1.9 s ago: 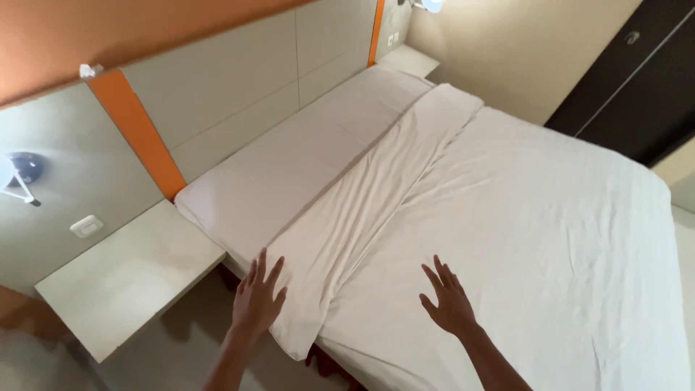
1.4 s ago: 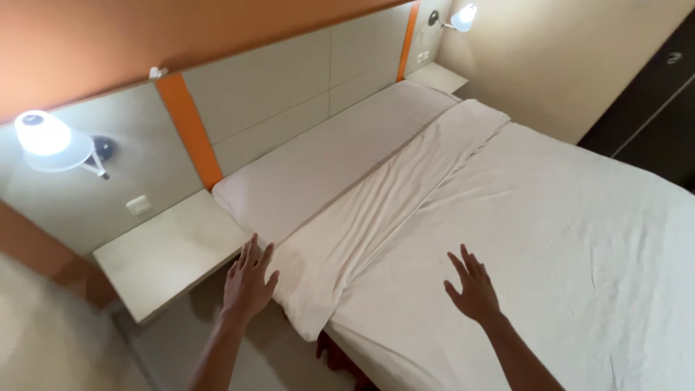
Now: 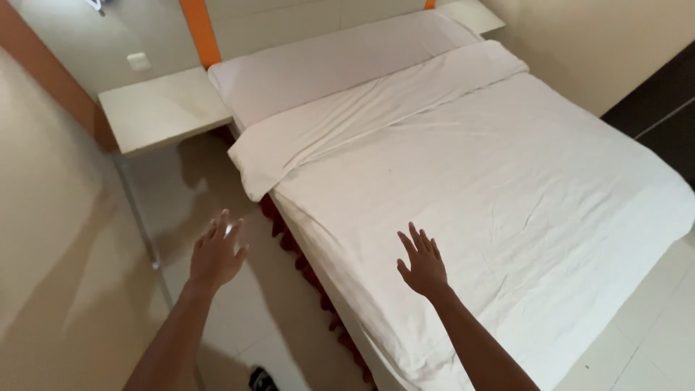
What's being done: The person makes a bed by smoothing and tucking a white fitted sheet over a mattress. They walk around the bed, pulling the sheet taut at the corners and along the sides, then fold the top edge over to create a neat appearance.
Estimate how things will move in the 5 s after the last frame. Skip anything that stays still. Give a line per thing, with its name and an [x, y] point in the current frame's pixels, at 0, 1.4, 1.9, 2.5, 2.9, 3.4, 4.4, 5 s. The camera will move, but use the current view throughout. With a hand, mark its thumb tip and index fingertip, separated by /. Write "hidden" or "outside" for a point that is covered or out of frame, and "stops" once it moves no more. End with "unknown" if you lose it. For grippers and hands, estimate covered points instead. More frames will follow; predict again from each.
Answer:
white bed sheet: [462, 195] [403, 197] [394, 191] [405, 192] [420, 198] [422, 204] [431, 218] [438, 224]
left hand: [245, 247]/[239, 220] [323, 257]/[317, 240] [320, 231]/[324, 212] [322, 245]/[321, 224] [368, 265]/[369, 239] [381, 266]/[393, 258] [384, 281]/[396, 271] [415, 302]/[425, 284]
right hand: [399, 261]/[400, 233] [345, 264]/[355, 236] [359, 265]/[350, 246] [358, 262]/[355, 245] [392, 288]/[396, 257] [397, 294]/[408, 265] [403, 301]/[404, 275] [446, 324]/[451, 299]

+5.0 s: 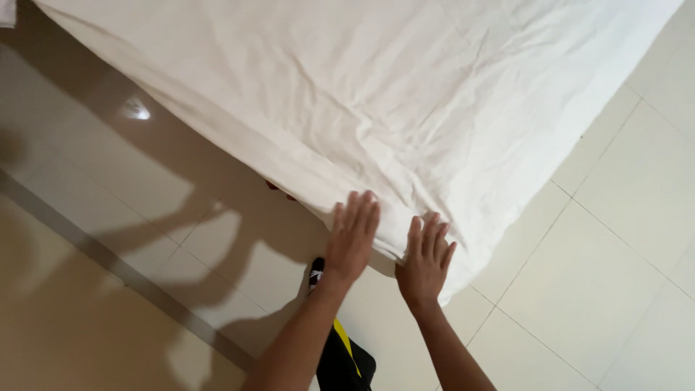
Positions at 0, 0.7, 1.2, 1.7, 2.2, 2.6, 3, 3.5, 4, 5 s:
white bed sheet: [391, 87] [375, 95] [377, 93] [384, 91] [388, 91] [391, 91] [394, 94] [404, 97] [403, 100] [384, 112]
left hand: [362, 228]/[375, 199] [363, 214]/[375, 188] [354, 188]/[367, 167] [348, 202]/[372, 174] [378, 204]/[389, 192] [387, 211]/[392, 187] [414, 212]/[425, 201] [414, 215]/[425, 194] [415, 227]/[434, 212] [388, 249]/[404, 231]
right hand: [412, 253]/[419, 217] [393, 232]/[390, 203] [383, 205]/[384, 175] [388, 223]/[384, 186] [405, 234]/[436, 191] [438, 236]/[446, 196] [429, 235]/[438, 196] [446, 256]/[460, 209] [443, 247]/[465, 218] [423, 280]/[419, 246]

